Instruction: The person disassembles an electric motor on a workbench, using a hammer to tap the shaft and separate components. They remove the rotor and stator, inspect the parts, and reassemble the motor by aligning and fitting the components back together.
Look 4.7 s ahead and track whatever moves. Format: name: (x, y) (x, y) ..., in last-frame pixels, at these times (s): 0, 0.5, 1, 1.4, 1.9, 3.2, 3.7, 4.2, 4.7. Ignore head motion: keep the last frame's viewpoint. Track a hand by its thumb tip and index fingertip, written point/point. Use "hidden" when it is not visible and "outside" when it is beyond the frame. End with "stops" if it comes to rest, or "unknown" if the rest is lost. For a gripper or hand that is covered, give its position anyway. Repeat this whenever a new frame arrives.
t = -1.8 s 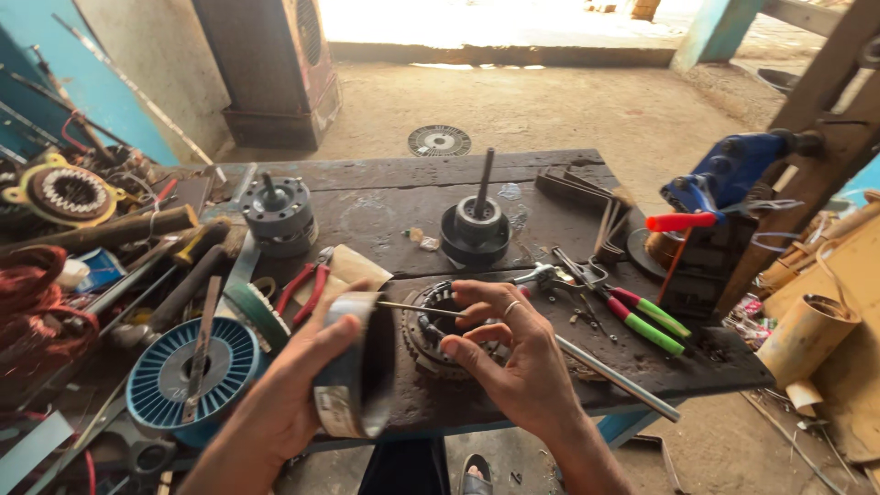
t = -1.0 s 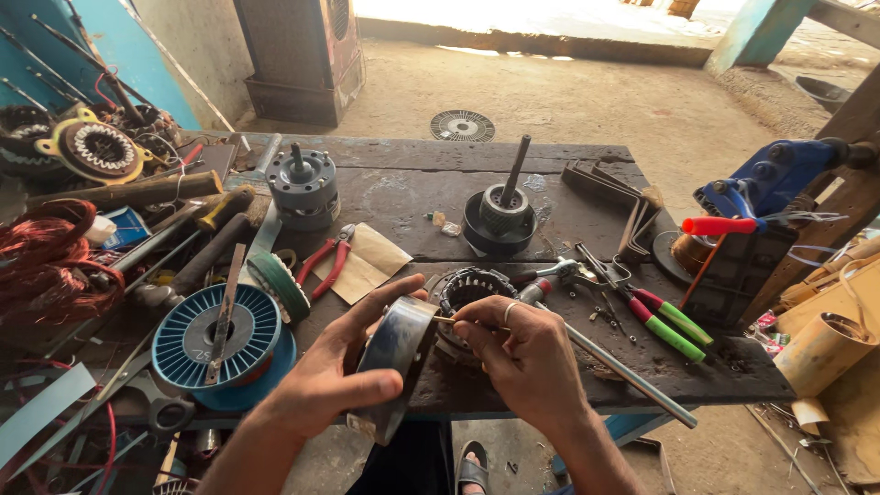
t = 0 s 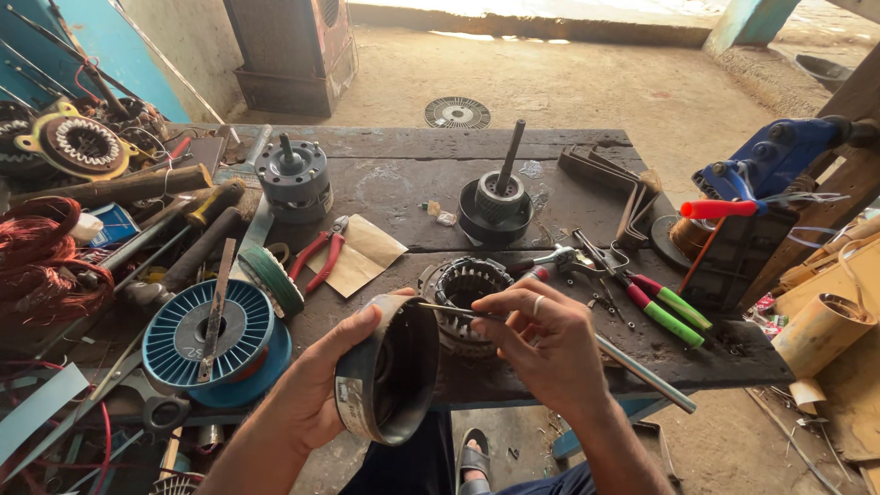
blue-grey motor end cover with label: (388, 368) (392, 379) (384, 342) (469, 107) (514, 123) (511, 179) (518, 180) (511, 171) (512, 172)
long thin bolt: (447, 308) (454, 309) (460, 301) (582, 308) (578, 305) (590, 301) (562, 218) (539, 152) (540, 154)
left hand: (370, 312)/(414, 303) (359, 311)/(405, 323) (367, 289)/(404, 268) (530, 95)/(495, 37) (567, 139)/(532, 91) (538, 128)/(528, 121) (523, 221)/(507, 138) (518, 209)/(495, 135) (516, 209)/(498, 133)
right hand: (478, 328)/(478, 306) (485, 319)/(488, 302) (488, 327)/(487, 289) (553, 287)/(569, 278) (565, 286)/(575, 283) (575, 284)/(585, 285) (588, 249)/(594, 251) (539, 156)/(537, 146) (545, 157)/(542, 152)

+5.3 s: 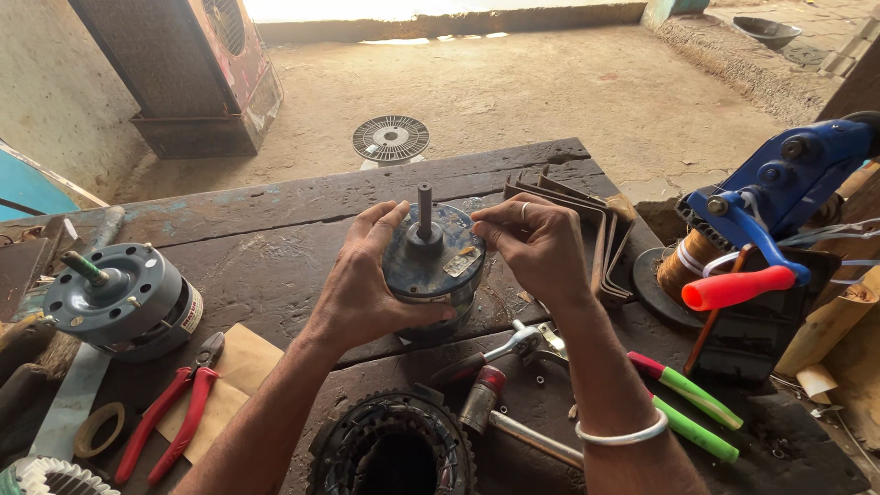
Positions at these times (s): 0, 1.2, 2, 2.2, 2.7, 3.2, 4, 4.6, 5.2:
blue-grey motor end cover with label: (433, 258) (433, 261) (427, 258) (422, 250) (314, 241) (299, 256) (316, 261) (315, 252) (312, 262)
rotor and shaft with dark end cover: (433, 319) (433, 319) (427, 315) (431, 302) (374, 262) (357, 262) (371, 273) stops
long thin bolt: (473, 224) (471, 229) (412, 220) (399, 218) (368, 213) (336, 213) (352, 223) (347, 224) (339, 223)
left hand: (449, 318)/(399, 205) (444, 322)/(398, 204) (426, 244)/(422, 222) (409, 238)/(411, 216) (287, 226)/(309, 211) (297, 266)/(308, 254) (276, 220)/(230, 212) (323, 228)/(310, 205) (291, 218)/(295, 207)
right hand: (476, 227)/(472, 216) (476, 226)/(472, 220) (491, 233)/(478, 247) (475, 249)/(460, 263) (449, 239)/(433, 219) (373, 324)/(408, 217) (375, 328)/(423, 217) (370, 320)/(414, 223) (385, 273)/(414, 218)

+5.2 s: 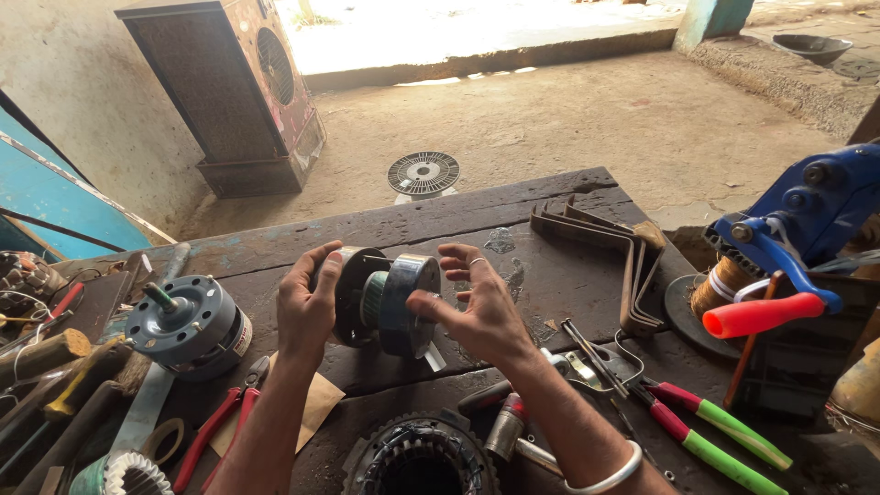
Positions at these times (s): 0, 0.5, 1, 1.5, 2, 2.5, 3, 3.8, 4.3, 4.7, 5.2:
left hand: (335, 256)/(339, 245) (340, 250)/(337, 249) (341, 250)/(338, 249) (342, 254)/(343, 250) (356, 263)/(339, 252) (376, 273)/(375, 249) (387, 272)/(392, 262) (386, 273)/(392, 264) (388, 275)/(395, 266) (384, 277)/(342, 251) (429, 330)/(336, 265)
right hand: (417, 304)/(445, 252) (399, 339)/(441, 246) (397, 356)/(435, 248) (402, 356)/(441, 238) (405, 364)/(432, 248) (402, 365)/(430, 245) (403, 366)/(430, 246) (402, 367)/(430, 247) (404, 367)/(430, 248) (405, 366)/(430, 247) (406, 384)/(428, 247)

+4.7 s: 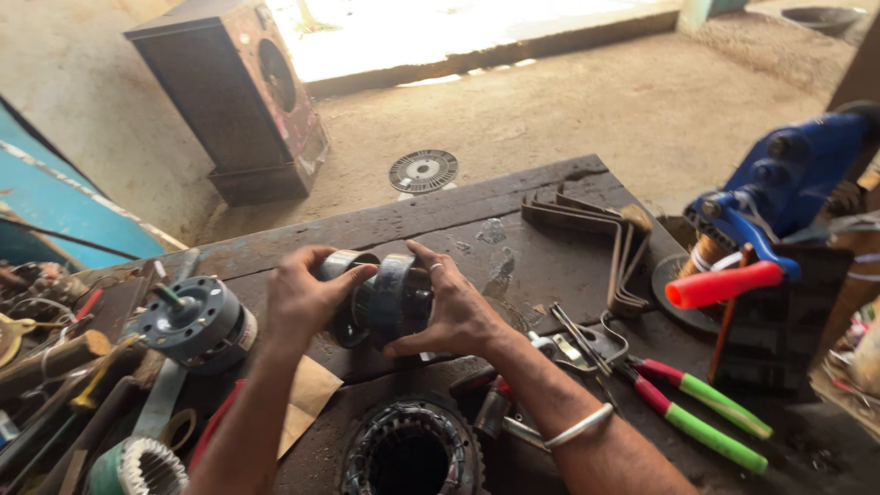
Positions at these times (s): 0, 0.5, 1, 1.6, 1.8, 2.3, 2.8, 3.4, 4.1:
blue-grey motor end cover with label: (348, 292) (341, 292) (327, 306) (311, 308) (318, 307) (316, 305) (316, 315) stops
rotor and shaft with dark end cover: (393, 298) (387, 301) (378, 311) (364, 317) stops
long thin bolt: hidden hidden (359, 289) (340, 291) (349, 289) (348, 293) stops
left hand: (369, 272)/(329, 250) (411, 319)/(321, 263) (405, 325)/(310, 281) (389, 331)/(297, 288) (398, 331)/(304, 288) (394, 331)/(304, 287) (395, 336)/(299, 289) (398, 337)/(308, 291) (395, 339)/(300, 289)
right hand: (390, 356)/(411, 240) (393, 372)/(408, 240) (467, 322)/(485, 260) (583, 464)/(585, 405) (626, 449)/(626, 425) (656, 463)/(662, 446) (426, 306)/(425, 295) (410, 299)/(409, 302) (417, 281)/(420, 304)

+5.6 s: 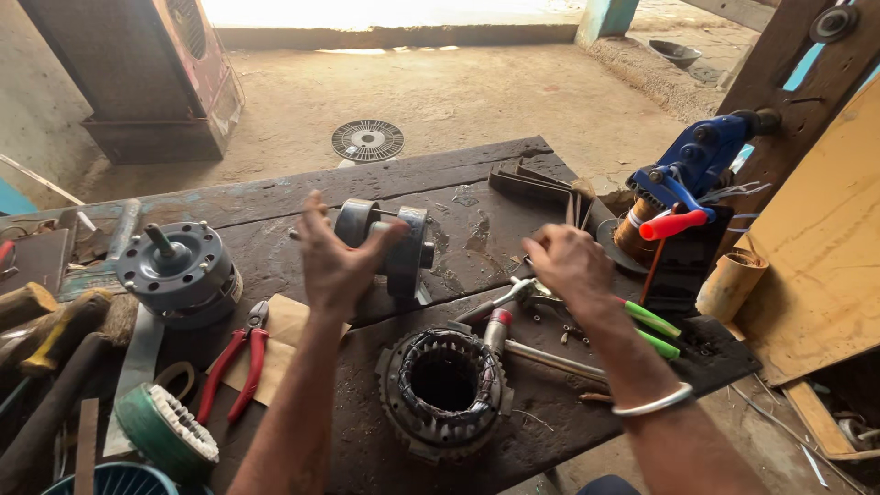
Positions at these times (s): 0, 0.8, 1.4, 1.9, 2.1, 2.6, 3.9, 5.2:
blue-grey motor end cover with label: (355, 231) (367, 214) (369, 227) (348, 249) (348, 249) (324, 268) (320, 277) (341, 249)
rotor and shaft with dark end cover: (406, 252) (411, 228) (418, 240) (393, 253) (393, 253) (350, 269) (343, 290) (381, 240)
long thin bolt: hidden (526, 266) (481, 245) (383, 237) (350, 230) (279, 254) (287, 252) (321, 244)
long thin bolt: hidden (528, 251) (482, 226) (399, 218) (354, 206) hidden (320, 175) (375, 131)
left hand: (401, 230)/(311, 195) (380, 249)/(349, 213) (368, 244)/(340, 221) (342, 257)/(326, 212) (344, 246)/(347, 220) (250, 235)/(259, 232) (240, 249)/(246, 240) (305, 237)/(309, 235)
right hand: (520, 248)/(532, 252) (551, 260)/(549, 263) (517, 242)/(508, 246) (417, 228)/(409, 228) (386, 222)/(379, 222) (348, 218)/(344, 212) (340, 186)/(340, 194) (397, 148)/(389, 158)

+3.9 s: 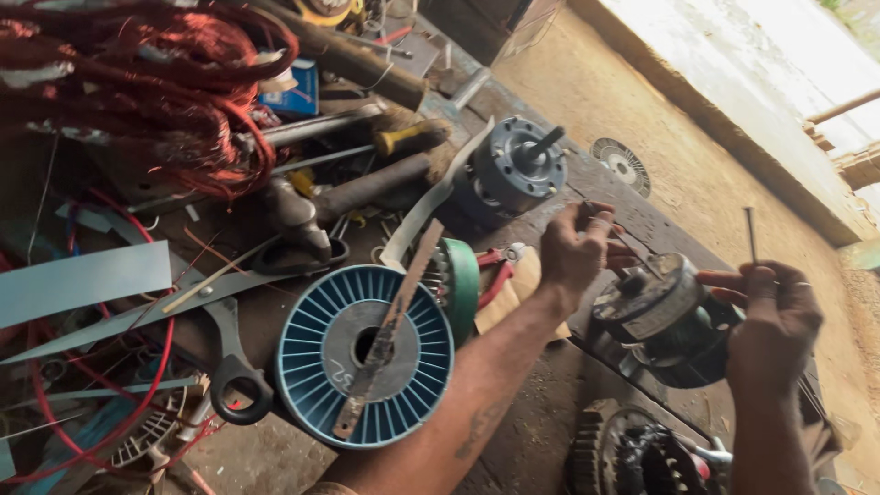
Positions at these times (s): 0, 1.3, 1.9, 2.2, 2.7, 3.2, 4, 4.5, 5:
blue-grey motor end cover with label: (649, 300) (686, 298) (697, 309) (715, 311) (709, 314) (717, 309) (715, 318) (713, 318) (698, 308)
rotor and shaft with dark end cover: (687, 344) (756, 340) (766, 362) (788, 359) (777, 358) (773, 362) (771, 372) (774, 371) (768, 354)
long thin bolt: (635, 252) (660, 271) (667, 293) (670, 290) (668, 288) (649, 266) (669, 295) (668, 298) (691, 307)
long thin bolt: (752, 237) (827, 246) (812, 356) (794, 339) (775, 339) (766, 326) (761, 334) (769, 336) (771, 329)
left hand: (607, 214)/(611, 209) (657, 255)/(659, 256) (657, 265)/(667, 263) (654, 258)/(665, 252) (653, 258)/(663, 252) (634, 236)/(644, 230) (657, 262)/(667, 259) (656, 264)/(660, 258) (662, 278)/(672, 270)
right hand: (763, 263)/(744, 264) (831, 279)/(801, 273) (794, 355)/(753, 338) (742, 379)/(740, 335) (744, 368)/(715, 330) (705, 379)/(721, 330) (690, 392)/(744, 337) (699, 393)/(746, 337) (703, 383)/(741, 327)

